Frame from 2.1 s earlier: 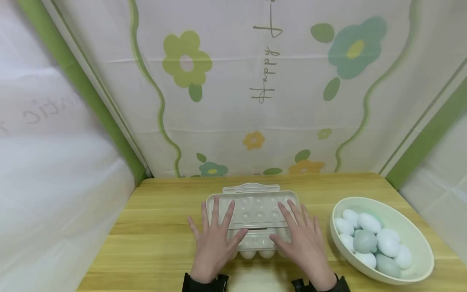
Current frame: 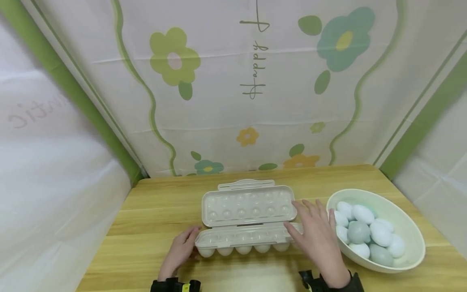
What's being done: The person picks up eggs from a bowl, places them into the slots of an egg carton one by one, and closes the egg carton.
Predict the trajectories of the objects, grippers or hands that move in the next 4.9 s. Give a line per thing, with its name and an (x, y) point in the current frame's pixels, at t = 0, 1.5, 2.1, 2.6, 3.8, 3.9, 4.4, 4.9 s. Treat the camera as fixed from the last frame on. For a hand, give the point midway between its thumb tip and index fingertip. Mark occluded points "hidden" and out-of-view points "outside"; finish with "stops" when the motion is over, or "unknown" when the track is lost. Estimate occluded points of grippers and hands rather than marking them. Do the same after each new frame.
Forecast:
white plastic egg carton: (249, 223) (250, 230) (251, 232) (251, 232) (256, 233) stops
left hand: (199, 230) (201, 245) (202, 247) (202, 247) (206, 246) stops
right hand: (290, 216) (293, 220) (292, 220) (290, 221) (310, 220) (315, 220) (332, 219) (347, 220)

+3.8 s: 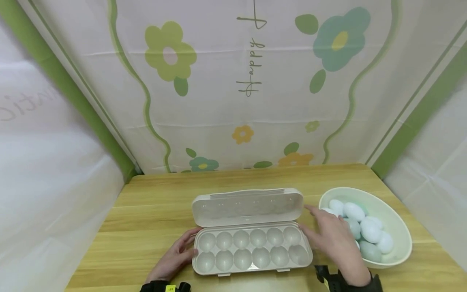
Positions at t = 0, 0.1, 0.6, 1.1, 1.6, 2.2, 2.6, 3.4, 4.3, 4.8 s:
grey-green egg: (352, 227) (352, 227) (352, 227) (352, 227) (352, 227) (352, 227) (352, 227) (343, 231) (342, 229) (328, 219)
right hand: (304, 218) (308, 218) (324, 217) (339, 218) (342, 218) (348, 221) (358, 226) (345, 238) (343, 238) (327, 227)

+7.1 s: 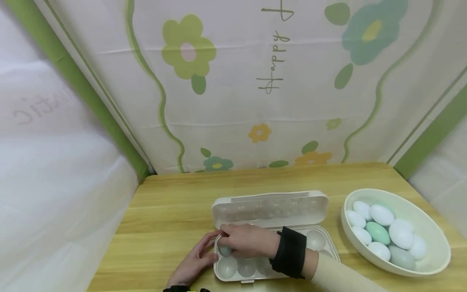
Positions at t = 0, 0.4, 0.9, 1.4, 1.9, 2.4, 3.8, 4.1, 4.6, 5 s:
white egg: (382, 215) (382, 215) (382, 215) (382, 215) (382, 215) (382, 215) (380, 215) (379, 213) (374, 215) (365, 221)
right hand: (226, 253) (224, 250) (223, 249) (225, 246) (263, 246) (324, 225) (377, 218) (378, 216) (376, 217) (367, 224)

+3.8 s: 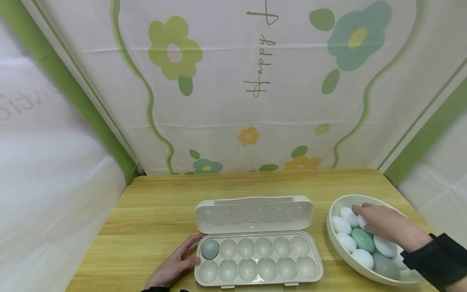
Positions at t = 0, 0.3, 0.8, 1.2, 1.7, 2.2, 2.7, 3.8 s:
white egg: (364, 221) (363, 219) (357, 221) (346, 227) hidden hidden hidden (225, 256)
right hand: (362, 224) (363, 222) (360, 223) (349, 230) (314, 247) (261, 263) (227, 260) (223, 262)

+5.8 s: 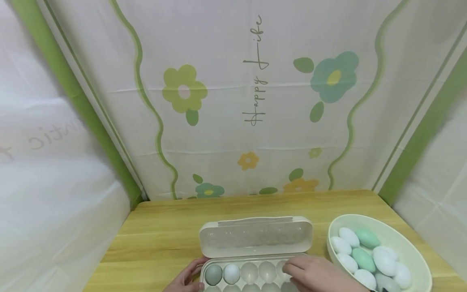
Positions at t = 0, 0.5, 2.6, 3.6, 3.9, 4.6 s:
white egg: (385, 262) (385, 262) (377, 258) (333, 251) (305, 258) (265, 269)
right hand: (288, 282) (330, 260) (370, 256) (337, 258) (307, 265) (266, 274)

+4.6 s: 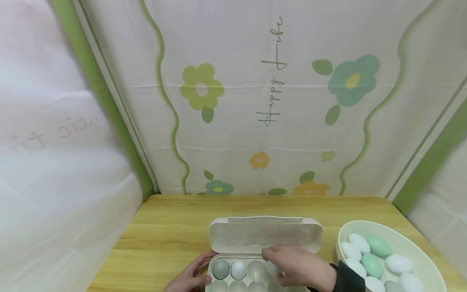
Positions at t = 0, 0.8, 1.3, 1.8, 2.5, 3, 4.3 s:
white egg: (274, 268) (258, 268) stops
right hand: (275, 273) (260, 275) (262, 277) (260, 278) (270, 272) (305, 272) (356, 257)

